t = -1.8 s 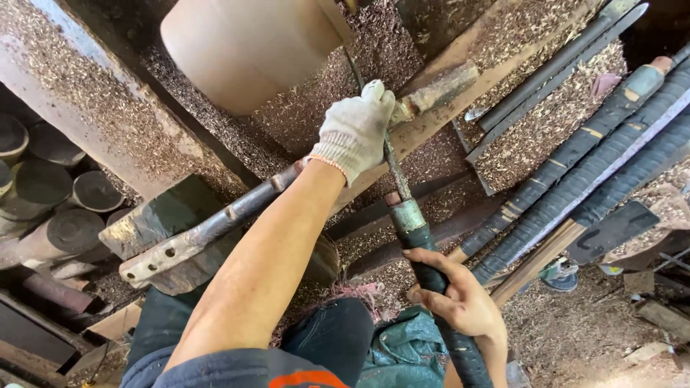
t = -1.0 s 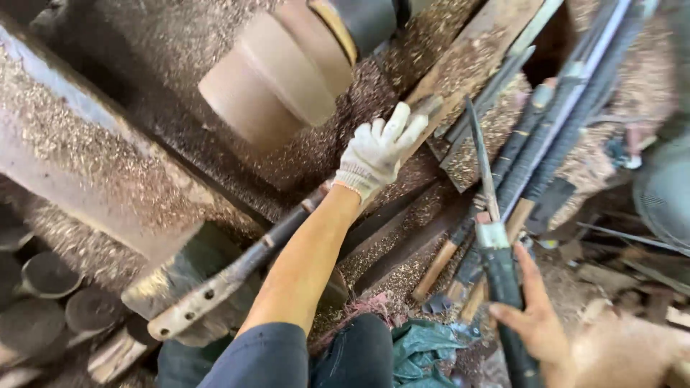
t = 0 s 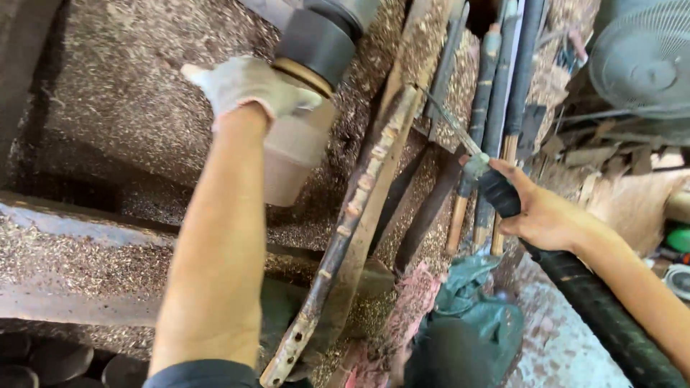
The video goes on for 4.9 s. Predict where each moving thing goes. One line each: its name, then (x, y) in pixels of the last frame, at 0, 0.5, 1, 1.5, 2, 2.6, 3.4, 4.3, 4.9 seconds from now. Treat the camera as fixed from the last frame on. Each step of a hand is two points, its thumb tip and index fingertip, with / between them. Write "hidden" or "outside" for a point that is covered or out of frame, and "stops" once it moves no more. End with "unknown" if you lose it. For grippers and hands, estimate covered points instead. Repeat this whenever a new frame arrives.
long turning chisel with black wrapped handle: (507, 199) (509, 202) (517, 180) (487, 211) (465, 214) (444, 194) (442, 207) (437, 219) (444, 199)
metal tool rest bar with holes: (343, 232) (343, 232) (332, 237) (372, 247) (357, 297) stops
left hand: (317, 97)/(264, 103) (306, 107)/(236, 85) (323, 295)/(308, 291) (363, 264)/(359, 237) (372, 177)/(371, 145) (370, 186)/(358, 176) (372, 191)/(361, 173) (367, 173)/(353, 164) (371, 189)/(356, 178)
right hand: (497, 228)/(495, 164) (516, 235)/(499, 173) (533, 208)/(521, 160) (516, 241)/(485, 193) (497, 248)/(456, 190) (492, 218)/(442, 186) (481, 238)/(444, 210) (468, 251)/(439, 222) (482, 225)/(445, 205)

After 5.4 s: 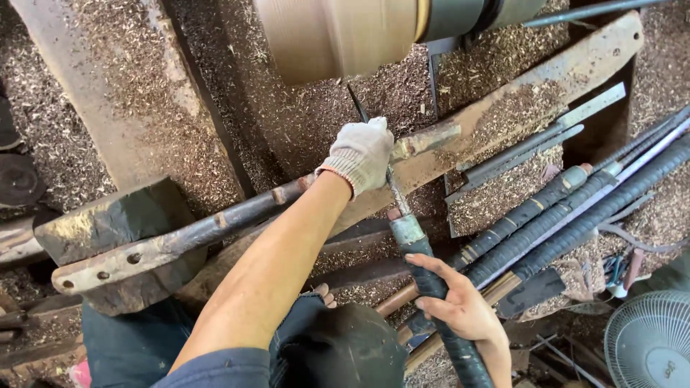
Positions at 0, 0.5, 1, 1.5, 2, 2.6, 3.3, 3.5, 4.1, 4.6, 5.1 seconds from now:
long turning chisel with black wrapped handle: (415, 247) (398, 252) (385, 253) (391, 252) (402, 253) (417, 252) (387, 260) (379, 261) (401, 257) (415, 252) (411, 255)
left hand: (375, 172)/(371, 148) (375, 173)/(375, 141) (369, 169)/(378, 144) (371, 165)/(379, 147) (369, 169)/(367, 147) (373, 177)/(368, 159) (365, 178)/(367, 151) (363, 180)/(368, 151) (366, 179)/(364, 162) (370, 177)/(363, 163) (373, 182)/(367, 166)
right hand: (419, 306)/(410, 258) (396, 311)/(393, 264) (377, 308)/(379, 260) (383, 312)/(382, 257) (407, 311)/(396, 263) (427, 313)/(412, 266) (382, 320)/(381, 271) (373, 318)/(374, 270) (405, 313)/(395, 268) (424, 305)/(411, 262) (414, 311)/(407, 267)

